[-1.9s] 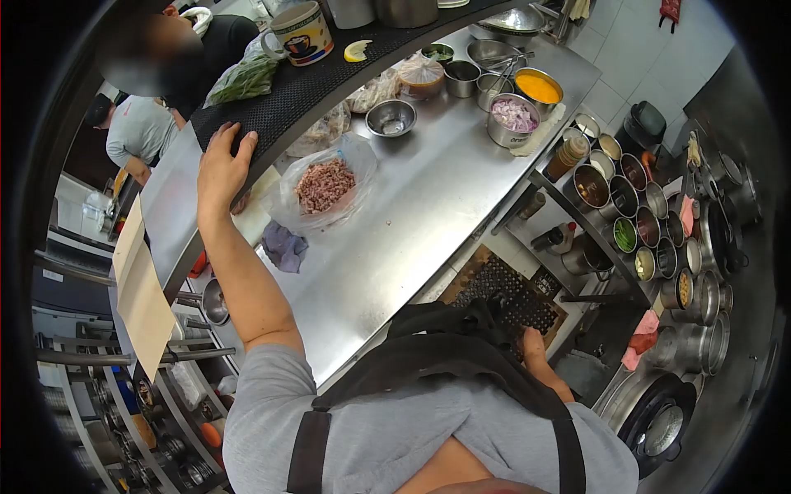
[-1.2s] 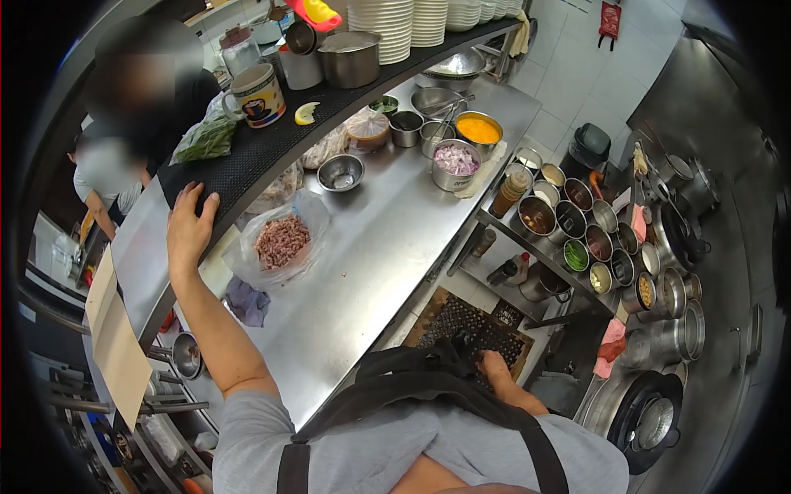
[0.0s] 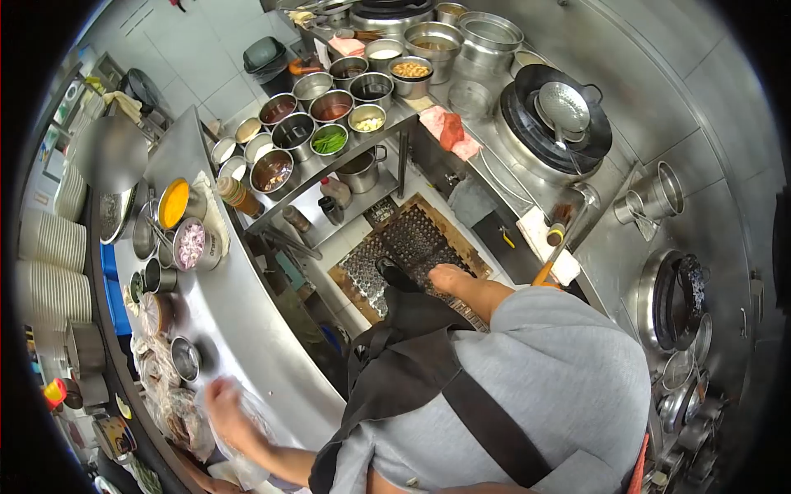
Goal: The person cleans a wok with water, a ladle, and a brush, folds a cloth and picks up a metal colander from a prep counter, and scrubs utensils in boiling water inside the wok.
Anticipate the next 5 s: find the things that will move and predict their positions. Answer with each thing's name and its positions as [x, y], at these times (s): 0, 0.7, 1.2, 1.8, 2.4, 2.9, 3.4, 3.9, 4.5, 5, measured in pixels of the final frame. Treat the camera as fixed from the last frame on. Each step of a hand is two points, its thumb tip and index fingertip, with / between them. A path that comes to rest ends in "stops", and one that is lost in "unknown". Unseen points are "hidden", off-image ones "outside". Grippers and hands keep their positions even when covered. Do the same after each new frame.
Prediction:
left hand: [230, 391]/[216, 376] [370, 411]/[353, 406] [450, 485]/[434, 489] outside outside outside outside outside outside outside
right hand: [441, 284]/[435, 282] [416, 263]/[420, 260] [388, 436]/[385, 435] outside outside outside outside outside outside outside

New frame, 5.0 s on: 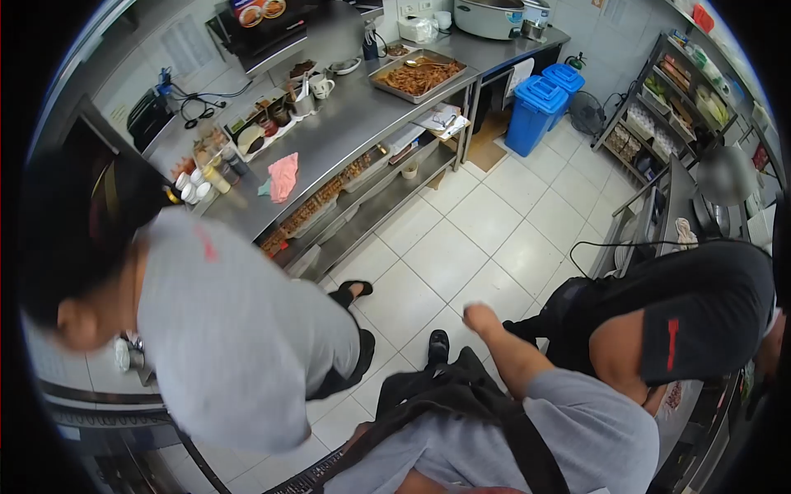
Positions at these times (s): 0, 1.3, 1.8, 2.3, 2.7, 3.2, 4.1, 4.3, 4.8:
metal serving spoon: hidden [428, 44] [422, 55] [423, 47] [436, 38] [442, 44] [457, 57] [445, 57] [460, 61]
left hand: [357, 425]/[355, 423] [377, 238]/[375, 243] [409, 140]/[402, 144] [408, 95]/[411, 98] [408, 83]/[410, 87] stops
right hand: [464, 316]/[468, 317] [456, 48]/[456, 48] [435, 57]/[437, 61] [435, 49]/[433, 49] [447, 42]/[446, 41] [454, 48]/[454, 48] [464, 58]/[464, 58] [452, 56]/[451, 56] [470, 61]/[470, 61]

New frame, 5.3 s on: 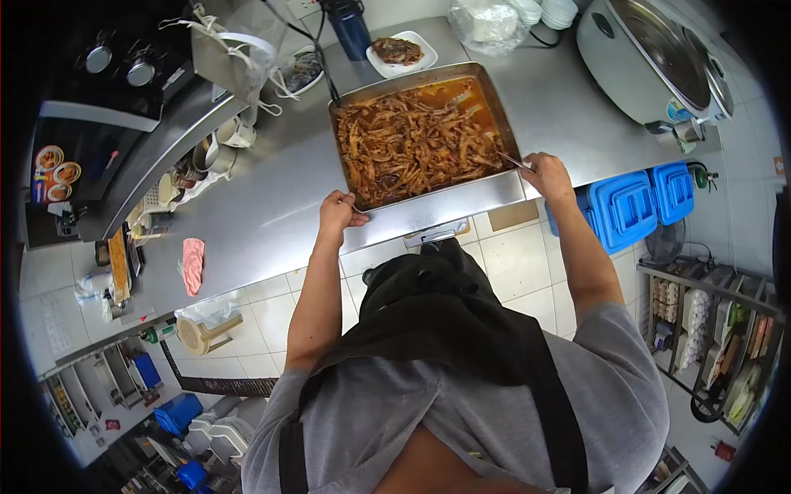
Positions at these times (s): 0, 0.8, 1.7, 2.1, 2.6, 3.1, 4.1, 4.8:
pink cloth: [193, 266] [193, 266] [139, 276] [186, 244] [265, 231] [265, 229] stops
left hand: [352, 193]/[353, 202] [235, 253]/[226, 248] [129, 269]/[130, 263] [159, 230]/[161, 225] [244, 247]/[249, 246] [238, 229]/[240, 214] [399, 275]/[401, 258] [593, 379]/[591, 374]
right hand: [524, 169]/[525, 161] [411, 244]/[406, 229] [177, 266]/[168, 247] [185, 227]/[189, 220] [289, 259]/[284, 254] [293, 231]/[291, 222] [468, 361]/[477, 367] [511, 433]/[500, 432]

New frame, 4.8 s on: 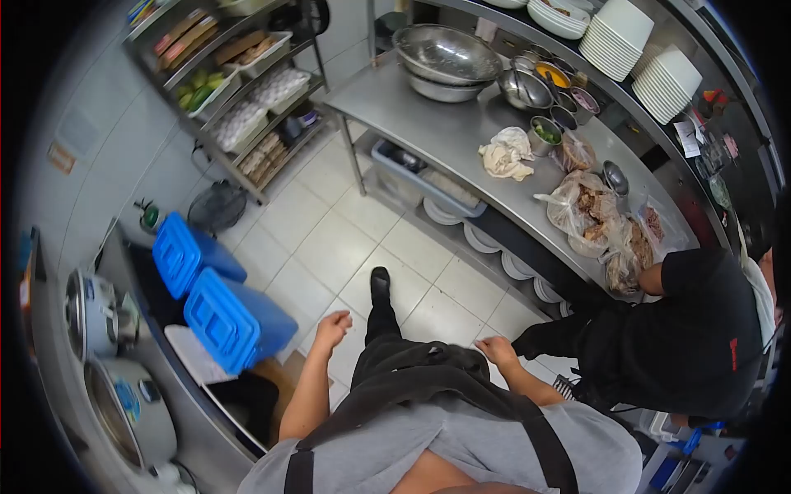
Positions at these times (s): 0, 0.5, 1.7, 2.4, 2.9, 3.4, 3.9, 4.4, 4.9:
large metal colander: [446, 57] [455, 43] [466, 312] outside outside [644, 475] [675, 473] [685, 475] [693, 473]
left hand: [349, 318]/[349, 313] [453, 76]/[451, 92] [394, 266]/[396, 259] [522, 451]/[526, 448] [602, 470]/[604, 468] [636, 447]/[638, 443] [669, 450]/[671, 448] [681, 457]/[682, 455] [687, 461]/[687, 459]
right hand: [475, 344]/[483, 347] [484, 261]/[487, 269] [367, 443]/[366, 446] outside [463, 493]/[460, 492] outside outside outside outside

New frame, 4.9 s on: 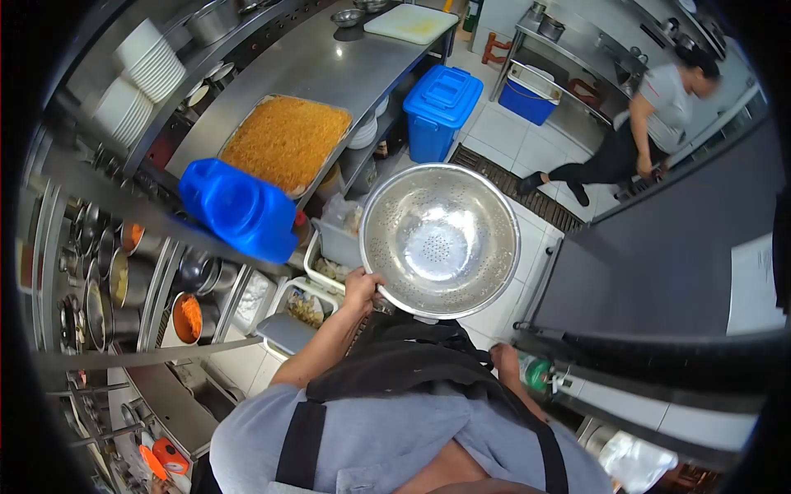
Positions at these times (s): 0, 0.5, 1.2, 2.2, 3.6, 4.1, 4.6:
large metal colander: [440, 241] [518, 124] [569, 69] [605, 54] hidden hidden hidden
left hand: [382, 278]/[382, 270] [479, 136]/[476, 132] [544, 65]/[542, 64] [588, 51]/[587, 53] [578, 192]/[580, 190] [547, 296]/[547, 300] [518, 332]/[516, 336]
right hand: [495, 349]/[493, 351] [545, 292]/[545, 298] [590, 165]/[589, 171] [602, 128]/[600, 131] [494, 155]/[489, 158] [460, 197]/[454, 193] [354, 259]/[351, 257]

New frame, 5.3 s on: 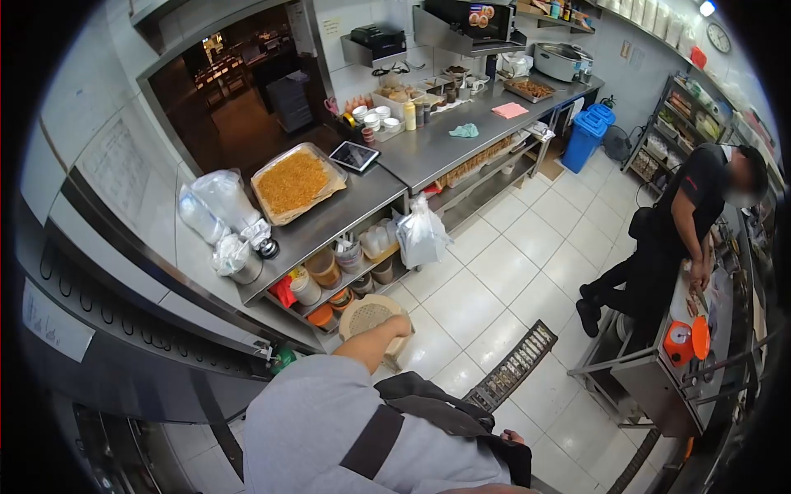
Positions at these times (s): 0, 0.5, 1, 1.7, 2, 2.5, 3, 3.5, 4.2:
left hand: [403, 333]/[404, 330] [482, 346]/[477, 344] [555, 323]/[554, 319] [498, 362]/[492, 360] [448, 380]/[445, 379] [334, 381]/[333, 381] [381, 361]/[382, 360] [367, 365]/[365, 365] [360, 371]/[362, 371]
right hand: [503, 436]/[503, 433] [564, 438]/[562, 439] [604, 437]/[601, 438] [586, 433]/[585, 435] [593, 411]/[593, 416] [467, 348]/[465, 342] [532, 402]/[536, 405] [516, 397]/[519, 400] [508, 397]/[509, 395]

